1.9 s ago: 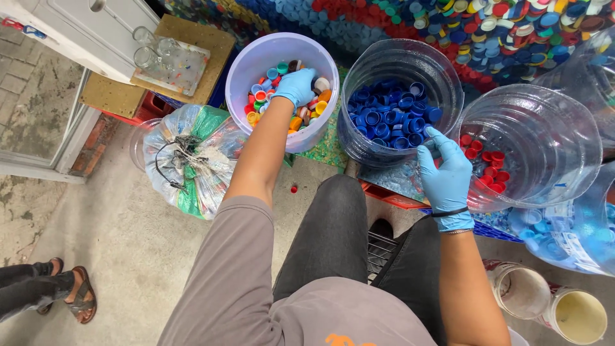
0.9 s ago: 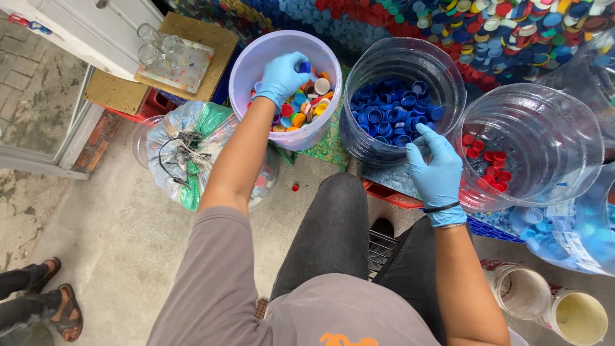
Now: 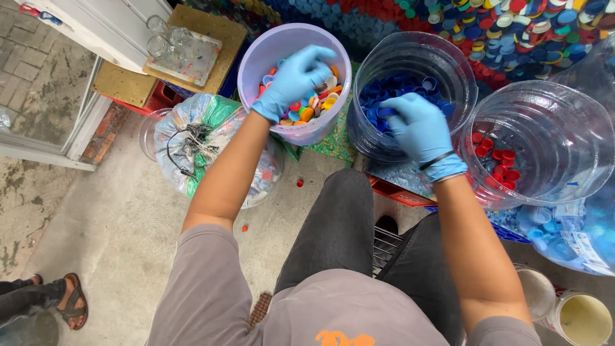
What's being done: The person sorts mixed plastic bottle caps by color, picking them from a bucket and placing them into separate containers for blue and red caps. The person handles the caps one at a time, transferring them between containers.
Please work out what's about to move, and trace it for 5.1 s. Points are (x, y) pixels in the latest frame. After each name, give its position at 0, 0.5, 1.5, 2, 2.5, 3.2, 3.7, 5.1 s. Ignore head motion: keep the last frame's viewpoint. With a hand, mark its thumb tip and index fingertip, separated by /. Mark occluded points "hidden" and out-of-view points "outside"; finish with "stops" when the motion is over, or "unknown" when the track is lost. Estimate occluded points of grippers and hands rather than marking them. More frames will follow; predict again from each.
left hand: (325, 74)/(335, 58) (304, 71)/(308, 63) (343, 81)/(345, 67) (287, 94)/(291, 89) (293, 97)/(286, 80) (284, 86)/(288, 76) (323, 88)/(321, 88) (311, 109)/(312, 103)
right hand: (388, 114)/(383, 103) (454, 124)/(450, 101) (349, 105)/(356, 69) (426, 111)/(440, 74) (431, 139)/(439, 117) (410, 136)/(415, 117) (398, 135)/(403, 114) (392, 148)/(396, 128)

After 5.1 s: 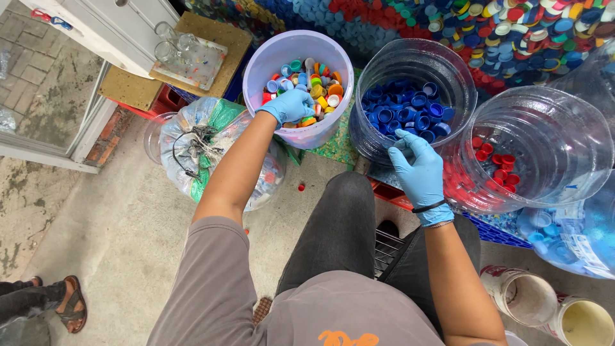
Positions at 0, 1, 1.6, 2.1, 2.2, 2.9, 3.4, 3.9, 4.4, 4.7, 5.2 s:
light blue bottle cap: hidden hidden (446, 134) outside outside hidden hidden hidden hidden hidden hidden
teal blue bottle cap: hidden hidden hidden hidden hidden hidden hidden (355, 117) (399, 156) (374, 148) (366, 139)
left hand: (314, 112)/(315, 107) (339, 106)/(326, 96) (352, 84)/(353, 53) (307, 129)/(298, 124) (303, 125)/(288, 126) (317, 106)/(315, 109) (361, 95)/(364, 92) (322, 87)/(331, 74) (302, 74)/(301, 71) stops
right hand: (393, 150)/(397, 130) (388, 130)/(380, 121) (492, 117)/(454, 113) outside outside outside (399, 114)/(390, 103) (362, 112)/(356, 106) (409, 151)/(397, 145) (381, 135)/(365, 133) (373, 120)/(353, 123)

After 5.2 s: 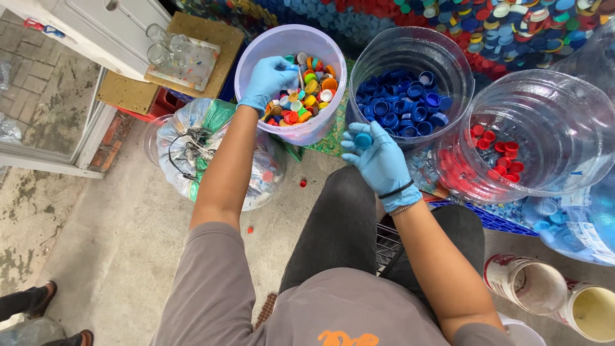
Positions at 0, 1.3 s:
left hand: (299, 76)/(298, 72) (282, 114)/(275, 106)
right hand: (370, 121)/(349, 125) outside

